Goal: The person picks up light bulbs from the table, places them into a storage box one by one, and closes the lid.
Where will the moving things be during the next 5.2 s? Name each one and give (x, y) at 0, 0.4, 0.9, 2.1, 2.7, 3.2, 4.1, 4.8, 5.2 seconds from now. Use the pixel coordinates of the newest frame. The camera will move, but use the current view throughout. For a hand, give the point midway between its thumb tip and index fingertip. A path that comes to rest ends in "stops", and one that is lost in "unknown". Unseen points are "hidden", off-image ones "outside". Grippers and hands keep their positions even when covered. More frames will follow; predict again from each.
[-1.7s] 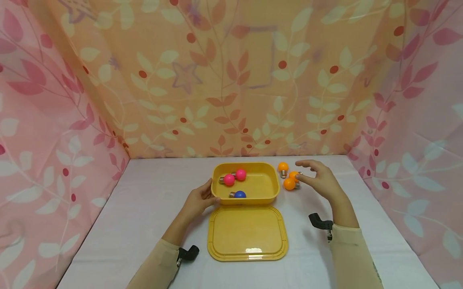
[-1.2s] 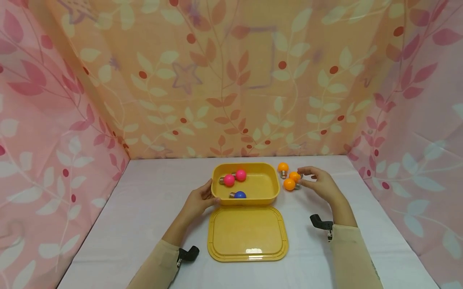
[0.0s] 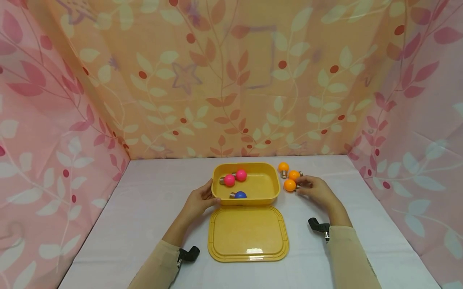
orange light bulb: (290, 185) (290, 185) (290, 184) (288, 174) (281, 170) (269, 168) (249, 173) (241, 182) (240, 186)
right hand: (296, 188) (296, 189) (296, 187) (295, 175) (287, 171) (276, 168) (253, 170) (245, 178) (243, 180)

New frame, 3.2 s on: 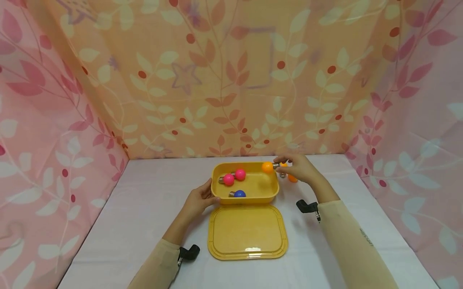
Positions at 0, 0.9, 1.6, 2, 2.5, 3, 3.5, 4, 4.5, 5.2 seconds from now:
orange light bulb: (268, 167) (249, 172) (241, 181) (239, 185) (248, 183) stops
right hand: (274, 167) (252, 170) (244, 177) (242, 180) (243, 178) (245, 173) (247, 179) (247, 188) (250, 188) (272, 175)

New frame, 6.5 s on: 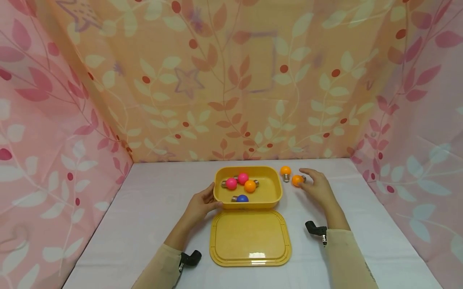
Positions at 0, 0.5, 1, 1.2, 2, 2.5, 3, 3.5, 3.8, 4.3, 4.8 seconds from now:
orange light bulb: (297, 181) (297, 181) (296, 183) (296, 182) (298, 176) (296, 173) (291, 172) (281, 174) (276, 173) (260, 169) (243, 172)
right hand: (300, 177) (299, 181) (298, 184) (296, 183) (298, 175) (296, 172) (291, 172) (282, 174) (276, 174) (257, 169) (243, 173)

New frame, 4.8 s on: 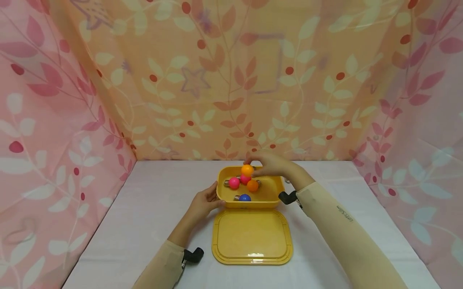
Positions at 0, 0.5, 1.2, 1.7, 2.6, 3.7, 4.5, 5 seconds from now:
orange light bulb: (247, 171) (238, 177) (231, 187) (226, 194) stops
right hand: (247, 172) (238, 178) (230, 189) (228, 190) (236, 182) (262, 188) (292, 176) (292, 176)

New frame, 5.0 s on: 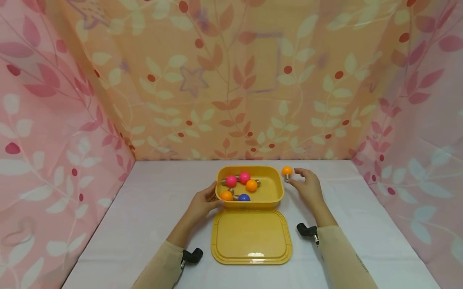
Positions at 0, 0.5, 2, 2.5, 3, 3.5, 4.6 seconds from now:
orange light bulb: (287, 172) (288, 171) (291, 169) (293, 164) (289, 163) (279, 169) (259, 192)
right hand: (291, 175) (290, 172) (295, 173) (298, 169) (294, 168) (285, 173) (263, 189)

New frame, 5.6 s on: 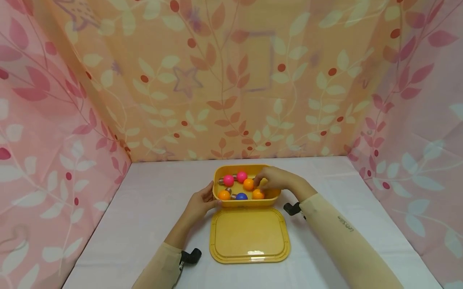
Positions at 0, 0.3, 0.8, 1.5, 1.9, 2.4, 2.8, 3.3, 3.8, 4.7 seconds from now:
left hand: (217, 191) (217, 191) (217, 192) (216, 192) (213, 195) (208, 211) (206, 220) (207, 226) (210, 232) (212, 236)
right hand: (257, 190) (259, 187) (264, 185) (275, 189) (282, 194) (287, 207) (288, 217) (288, 223) (286, 229) (285, 233)

